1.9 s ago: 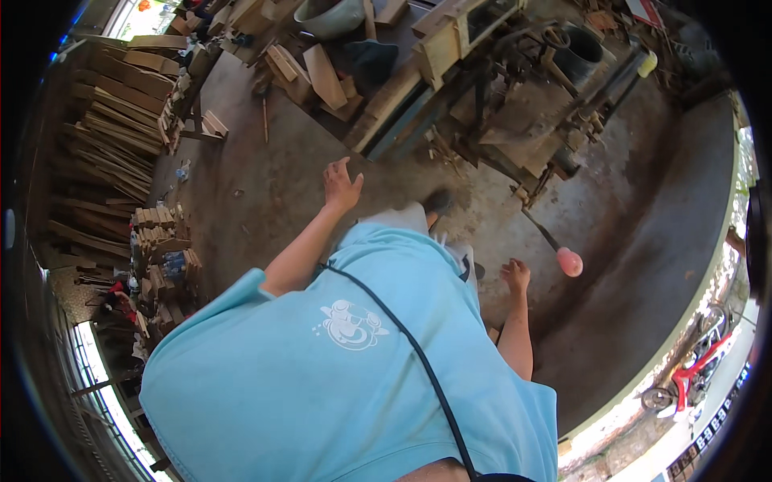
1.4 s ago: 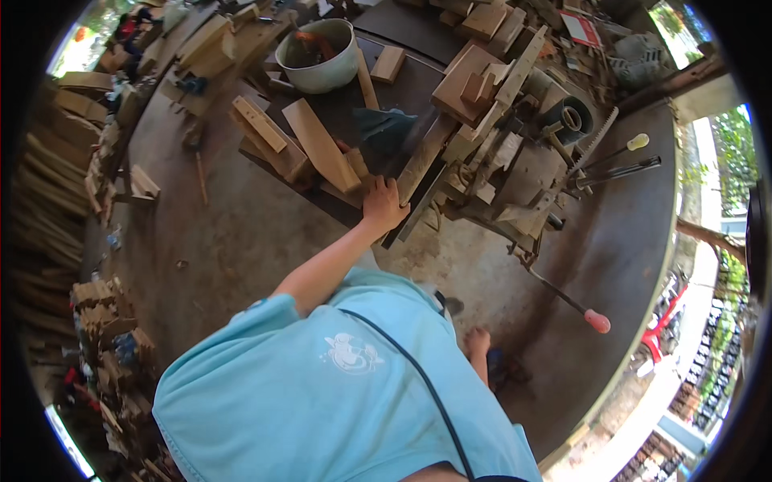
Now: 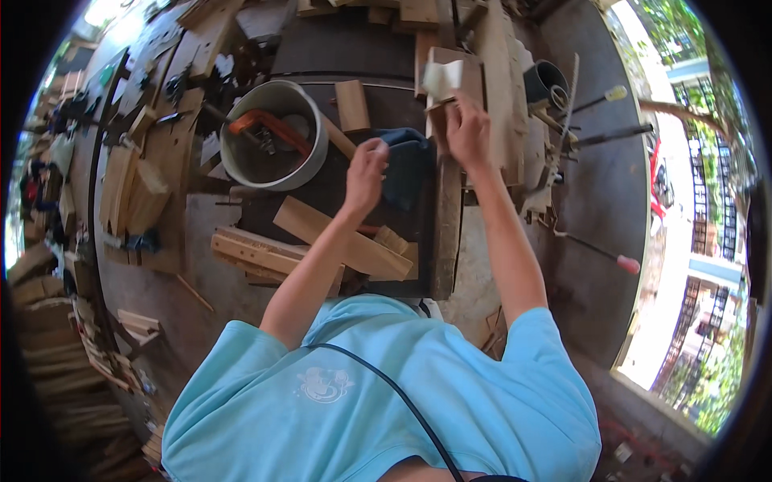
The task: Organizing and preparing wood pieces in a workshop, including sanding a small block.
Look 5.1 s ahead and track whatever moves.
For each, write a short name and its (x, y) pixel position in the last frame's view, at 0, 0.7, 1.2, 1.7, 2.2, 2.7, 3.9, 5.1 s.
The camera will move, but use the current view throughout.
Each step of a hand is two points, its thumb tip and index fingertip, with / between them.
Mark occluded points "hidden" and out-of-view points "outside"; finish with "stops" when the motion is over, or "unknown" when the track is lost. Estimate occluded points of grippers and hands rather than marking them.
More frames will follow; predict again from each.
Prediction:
stack of small wood offcuts: (443, 90) (481, 243) (487, 240) (344, 268) (203, 333) (154, 286) (107, 251) (107, 251)
wide board with dark split: (121, 187) (121, 187) (121, 187) (121, 187) (121, 187) (121, 187) (115, 253) (122, 233)
left hand: (381, 146)/(381, 142) (474, 220)/(487, 227) (506, 250)/(486, 228) (318, 277)/(316, 264) (200, 339)/(195, 331) (152, 297)/(163, 297) (130, 296)/(93, 250) (131, 246)/(101, 207)
right hand: (453, 106)/(452, 91) (499, 224)/(504, 210) (495, 239)/(479, 229) (356, 243)/(329, 243) (194, 344)/(195, 331) (132, 278)/(120, 259) (109, 262)/(127, 260) (148, 235)/(153, 196)

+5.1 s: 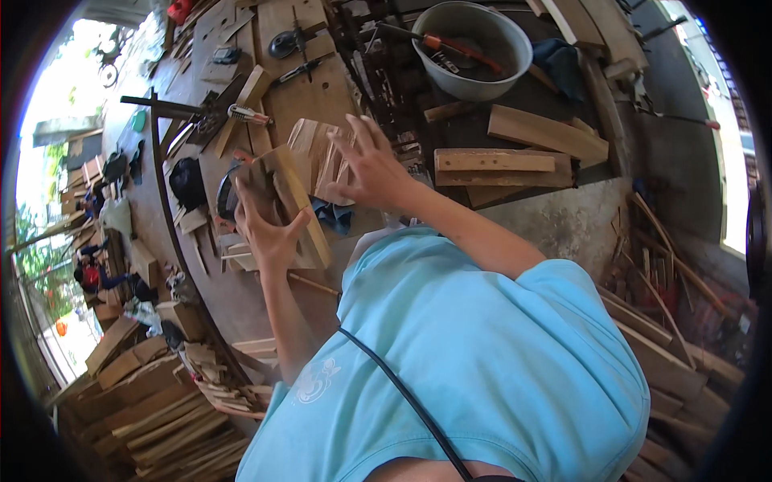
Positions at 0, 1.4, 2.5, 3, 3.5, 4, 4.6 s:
wide board with dark split: (285, 202) (292, 163) stops
grey bucket holding an orange clamp: (472, 49) (473, 15) outside stops
dark blue cloth: (558, 64) (547, 56) (531, 8) stops
long thin curved wood strip: (540, 77) (540, 77) (483, 34) (492, 58) (542, 130) (547, 134) (549, 90)
small rectangular wood block: (515, 23) (515, 23) (496, 18) (583, 76) (616, 112) (616, 115) (622, 104)
plank with tapered end: (548, 134) (548, 134) (548, 134) (548, 134) (547, 126) (547, 131) (534, 100)
left hand: (306, 213)/(236, 181) (442, 65)/(455, 76) (464, 48)/(474, 32) (462, 75)/(460, 59) (522, 137)/(527, 115) (533, 146)/(541, 115) (532, 95)/(540, 124)
right hand: (333, 188)/(336, 132) (546, 74)/(552, 66) (493, 41)/(508, 32) (588, 108)/(582, 93) (614, 141)/(621, 116) (612, 140)/(622, 120) (611, 122)/(617, 117)

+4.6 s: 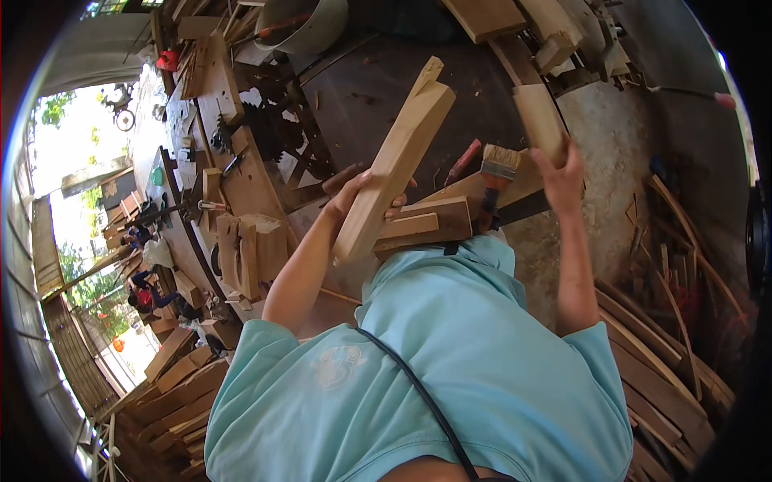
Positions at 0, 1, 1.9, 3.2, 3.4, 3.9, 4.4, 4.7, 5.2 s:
long thin curved wood strip: (388, 163) (371, 229) (405, 225) (466, 333) (465, 329) (469, 324) (460, 315) (434, 336) (407, 220)
small rectangular wood block: (542, 123) (417, 227) (521, 122) hidden hidden hidden hidden (445, 101) (445, 101)
plank with tapered end: (408, 157) (397, 227) (510, 142) (461, 114) stops
thick wood block with attached strip: (420, 224) (420, 224) (405, 213) (474, 335) (488, 316) (469, 137) hidden hidden hidden
left hand: (371, 175)/(416, 185) (381, 238)/(382, 222) (395, 238)/(386, 205) (463, 358)/(451, 346) (460, 345)/(454, 338) (462, 334)/(460, 332) (457, 325)/(453, 325) (437, 351)/(425, 350) (413, 237)/(397, 227)
right hand: (535, 148)/(557, 131) (402, 232)/(392, 220) (517, 168)/(519, 133) (480, 338)/(459, 322) (485, 331)/(494, 310) (476, 158)/(476, 148) (463, 199)/(469, 178) (482, 290)/(477, 276) (501, 213)/(517, 181)

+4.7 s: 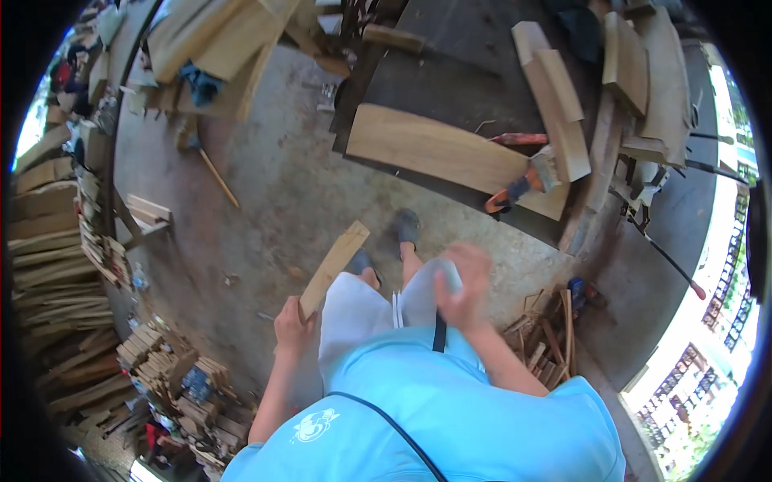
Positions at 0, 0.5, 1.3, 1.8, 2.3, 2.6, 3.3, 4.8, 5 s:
long thin curved wood strip: (316, 289) (419, 135) (487, 129) (499, 107) (530, 140) (487, 137) (479, 150) (499, 102) (499, 102)
paintbrush with orange and black handle: (528, 181) (527, 187) (592, 153) (572, 138) stops
red utility knife: (520, 139) (520, 139) (527, 133) (532, 129) (616, 195) (604, 192) (592, 176) hidden hidden
left hand: (317, 310)/(304, 300) (415, 156)/(408, 132) (485, 141)/(476, 123) (511, 138)/(479, 138) (538, 160)/(512, 147) (492, 160)/(462, 154) (487, 170)/(460, 164) (476, 194)/(446, 187) (123, 52)/(144, 46)
right hand: (438, 271)/(449, 251) (502, 210)/(533, 196) (583, 171)/(596, 169) (559, 165)/(548, 161) (610, 195)/(597, 198) (596, 186)/(586, 194) (587, 176)/(585, 175) (561, 143)/(556, 141) (544, 137)/(543, 131)

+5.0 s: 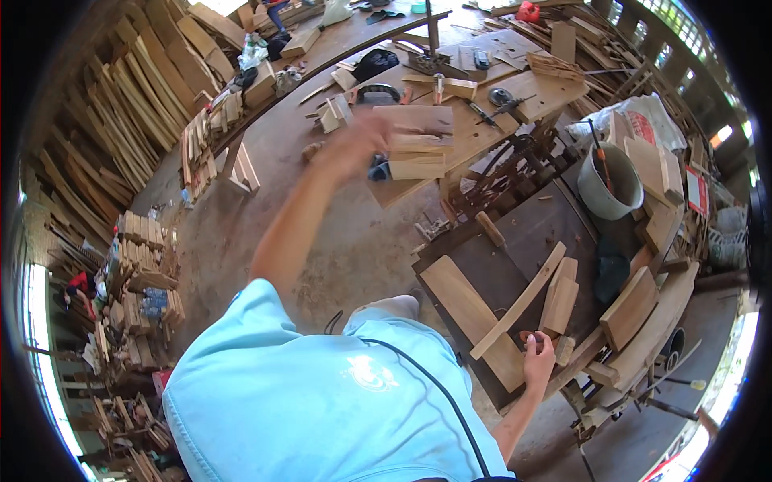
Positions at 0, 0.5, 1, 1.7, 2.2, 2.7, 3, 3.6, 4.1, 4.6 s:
long thin curved wood strip: (521, 302) (521, 302) (521, 302) (522, 303) (516, 298) (484, 291) (473, 300) (496, 317) (482, 305) (470, 330)
paintbrush with orange and black handle: (554, 347) (554, 347) (554, 347) (554, 347) (548, 351) (546, 333) (568, 300) (581, 305) (576, 330) (593, 325)
left hand: (386, 135)/(392, 137) (312, 147)/(336, 155) (340, 159)/(354, 169) (473, 354)/(504, 320) (480, 336)/(504, 305) (464, 310)/(460, 291) (448, 318)/(443, 301) (482, 307)/(481, 344) (452, 318)/(444, 310) (428, 308)/(432, 291)
right hand: (532, 337)/(536, 333) (519, 322)/(526, 318) (525, 331)/(530, 327) (525, 339)/(548, 336) (527, 360)/(544, 347) (551, 344)/(556, 332) (573, 308)/(571, 299) (578, 314)/(580, 304) (576, 332)/(581, 323) (506, 363)/(530, 348)

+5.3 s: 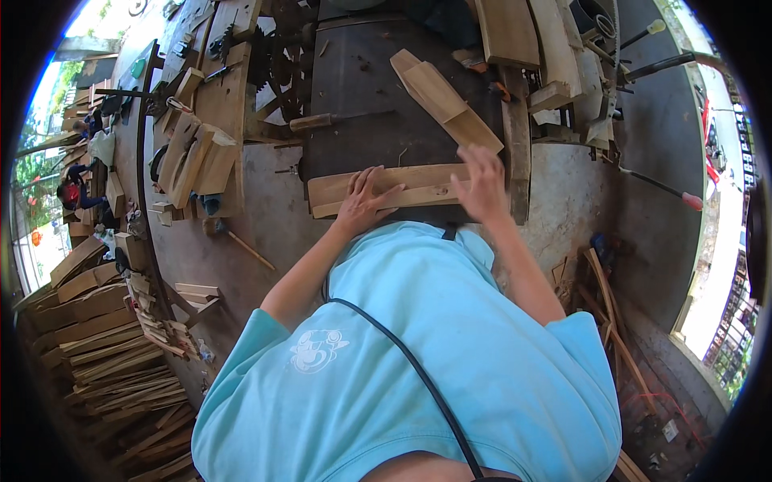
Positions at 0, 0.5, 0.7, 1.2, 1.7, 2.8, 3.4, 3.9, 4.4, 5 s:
dark blue cloth: (446, 19) (446, 19) (446, 19) (446, 19) (446, 19) (446, 19) (446, 19) (446, 19) (443, 12) (407, 33)
small rectangular wood block: (435, 92) (453, 87) (443, 99) (408, 173) (431, 151) (430, 149) (455, 115) (450, 106) (320, 132) (292, 156)
plank with tapered end: (448, 105) (448, 105) (448, 105) (448, 105) (448, 105) (448, 105) (453, 118) (446, 107) (328, 133) (303, 155)
left hand: (392, 212)/(404, 187) (394, 215)/(407, 193) (394, 215)/(393, 180) (399, 210)/(383, 162) (410, 186)/(387, 143) (448, 157)/(407, 133) (427, 111)/(464, 101) (431, 112)/(460, 99) (327, 160)/(329, 121) (309, 190)/(303, 150)
right hand: (454, 179)/(462, 149) (449, 101)/(462, 78) (452, 124)/(457, 91) (426, 192)/(417, 166) (465, 147)/(429, 149) (435, 166)/(419, 181) (504, 189)/(501, 187) (529, 179)/(528, 177) (437, 18)/outside (407, 32)/(409, 34)

